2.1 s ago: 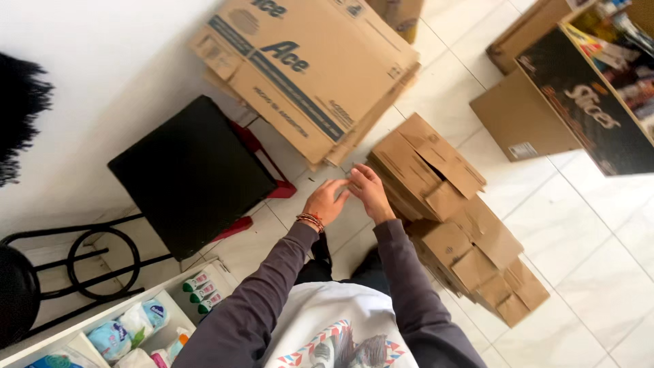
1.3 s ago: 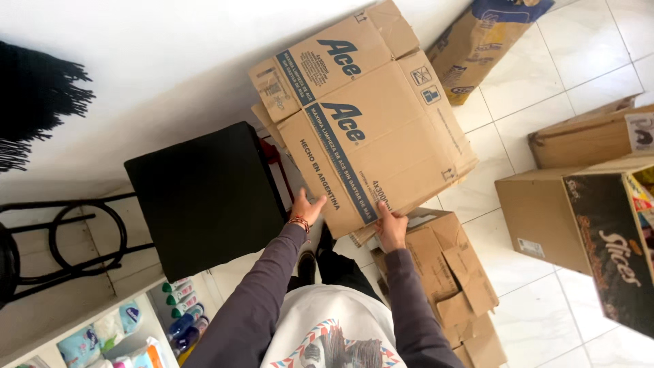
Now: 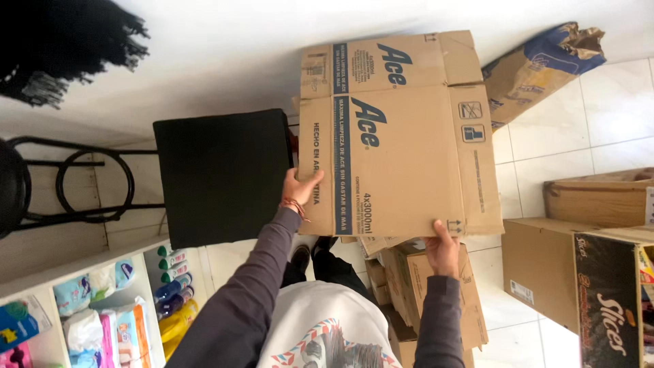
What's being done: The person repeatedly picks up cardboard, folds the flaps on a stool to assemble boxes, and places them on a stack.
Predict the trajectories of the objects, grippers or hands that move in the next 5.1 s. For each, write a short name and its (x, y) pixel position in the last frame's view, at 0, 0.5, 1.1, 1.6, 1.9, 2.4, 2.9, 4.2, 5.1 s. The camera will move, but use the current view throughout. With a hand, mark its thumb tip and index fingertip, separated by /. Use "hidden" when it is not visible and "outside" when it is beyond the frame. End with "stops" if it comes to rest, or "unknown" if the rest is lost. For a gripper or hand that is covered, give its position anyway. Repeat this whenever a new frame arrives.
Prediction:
Ace cardboard box: (396, 138) (291, 170) (192, 177) (145, 191) (119, 198) (116, 183) (137, 174) (164, 176) (175, 165)
left hand: (328, 172)/(305, 168) (235, 190)/(222, 186) (190, 202)/(177, 187) (237, 246)/(215, 196) (198, 233)/(205, 213) (64, 204)/(73, 181) (81, 142)/(105, 125) (189, 165)/(194, 148) (225, 169)/(179, 120)
right hand: (435, 221)/(441, 211) (426, 226)/(412, 209) (281, 213)/(278, 196) (249, 213)/(247, 204) (218, 210)/(219, 210) (247, 182)/(254, 168) (192, 234)/(208, 236) (197, 191)/(206, 137) (290, 164)/(304, 136)

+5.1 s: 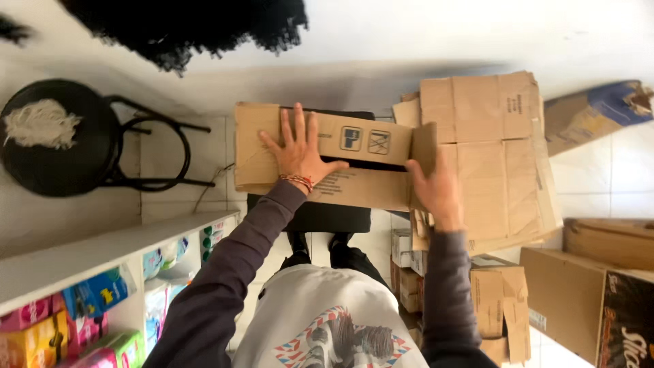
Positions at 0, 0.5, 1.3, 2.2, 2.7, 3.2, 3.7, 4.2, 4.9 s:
Ace cardboard box: (335, 158) (334, 158) (334, 156) (329, 159) (329, 167) (330, 171) (338, 167) (335, 167) (325, 162)
left hand: (348, 166)/(315, 113) (360, 123)/(310, 105) (366, 103)/(319, 114) (304, 151)/(293, 150) (296, 128)/(284, 128) (293, 128)/(248, 78) (235, 129)/(248, 136) (206, 147)/(240, 154) (250, 199)/(236, 187)
right hand: (409, 171)/(430, 148) (404, 169)/(411, 148) (397, 179)/(401, 161) (296, 168)/(301, 153) (294, 180)/(319, 184) (305, 190)/(315, 181) (444, 142)/(407, 162) (458, 155)/(420, 153) (439, 151)/(426, 139)

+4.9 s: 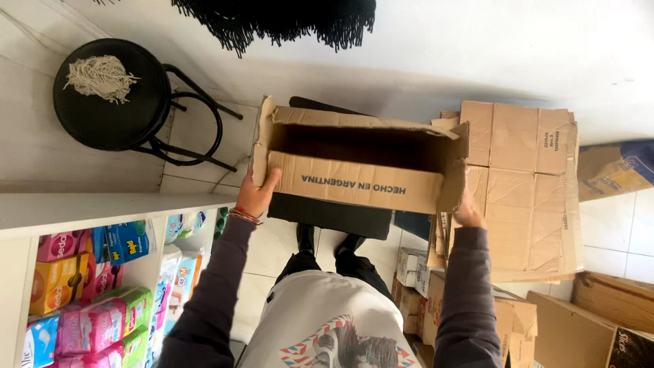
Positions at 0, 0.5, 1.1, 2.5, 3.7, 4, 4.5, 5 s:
left hand: (280, 181)/(267, 169) (281, 166)/(262, 139) (376, 173)/(332, 120) (399, 94)/(337, 97) (380, 154)/(340, 141) (330, 162)/(319, 145) (333, 126)/(313, 125) (326, 137)/(314, 133)
right hand: (477, 165)/(463, 153) (427, 149)/(431, 154) (415, 171)/(439, 142) (436, 193)/(428, 166) (380, 174)/(383, 159) (339, 167)/(350, 160) (334, 184)/(354, 192) (320, 216)/(346, 209)

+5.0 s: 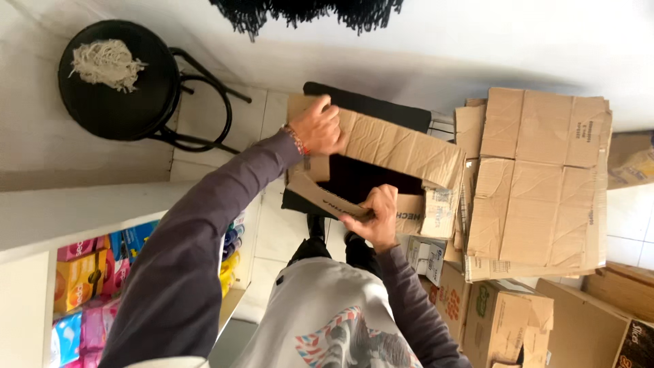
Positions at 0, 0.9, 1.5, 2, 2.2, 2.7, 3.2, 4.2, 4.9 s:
Ace cardboard box: (373, 169) (383, 167) (379, 184) (432, 208) (435, 247) outside outside outside outside
left hand: (345, 134)/(331, 129) (331, 161)/(313, 117) (286, 116)/(276, 122) (363, 145)/(375, 142) (391, 164)/(390, 172) (451, 306)/(453, 299) outside outside outside
right hand: (338, 219)/(364, 211) (454, 185)/(462, 191) (520, 224)/(483, 208) (502, 311)/(482, 277) (461, 361)/(480, 336) outside outside outside outside

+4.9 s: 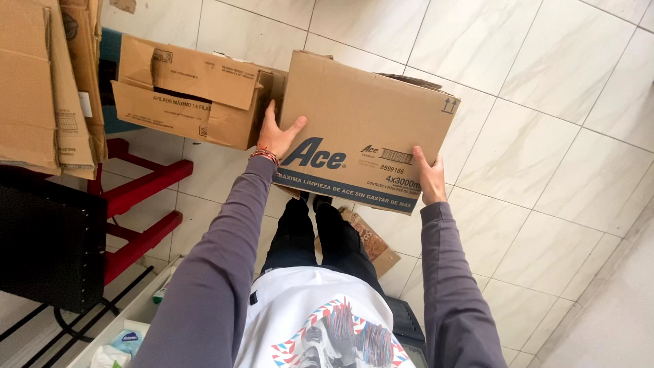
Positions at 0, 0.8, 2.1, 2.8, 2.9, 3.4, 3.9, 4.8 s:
Ace cardboard box: (363, 133) (367, 134) (355, 112) (355, 112) (355, 112) (355, 112) (355, 112) hidden
plain brown cardboard box: (26, 87) (26, 87) (26, 87) outside outside (3, 102) outside outside
left hand: (305, 118)/(272, 100) (302, 142)/(272, 119) (135, 175)/(137, 157) (71, 141)/(85, 146) (67, 143)/(81, 149) outside/(27, 172) outside/(3, 240) outside
right hand: (409, 141)/(420, 145) (413, 155)/(447, 158) (109, 178)/(88, 161) (70, 101)/(118, 102) (71, 101)/(118, 96) (130, 144)/(137, 135) outside outside/(5, 257)

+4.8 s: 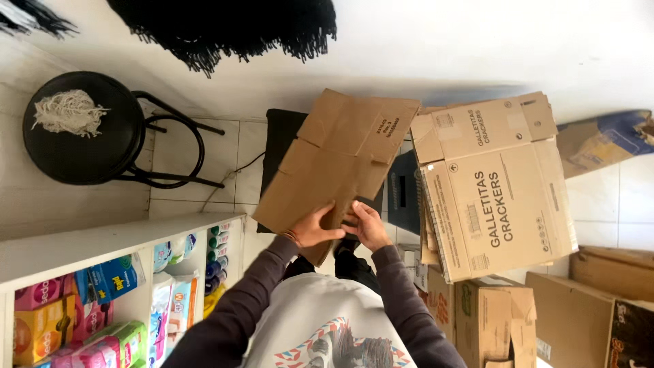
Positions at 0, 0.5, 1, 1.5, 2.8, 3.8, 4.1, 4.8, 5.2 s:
plain brown cardboard box: (337, 169) (333, 171) (341, 164) (353, 154) (366, 158) (352, 164) (348, 163) (342, 165) (336, 162)
left hand: (346, 235)/(333, 202) (327, 215)/(324, 213) (295, 203)/(293, 198) (284, 168)/(285, 164) (318, 217)/(304, 180) (326, 213)/(324, 177) (323, 213)/(316, 173) (339, 223)/(306, 196) (338, 179)/(310, 161)
right hand: (351, 201)/(347, 204) (351, 192)/(344, 201) (376, 159)/(386, 150) (407, 184)/(411, 172) (352, 131)/(394, 75) (346, 180)/(356, 150) (391, 158)/(425, 139) (366, 124)/(389, 112) (354, 147)/(384, 127)

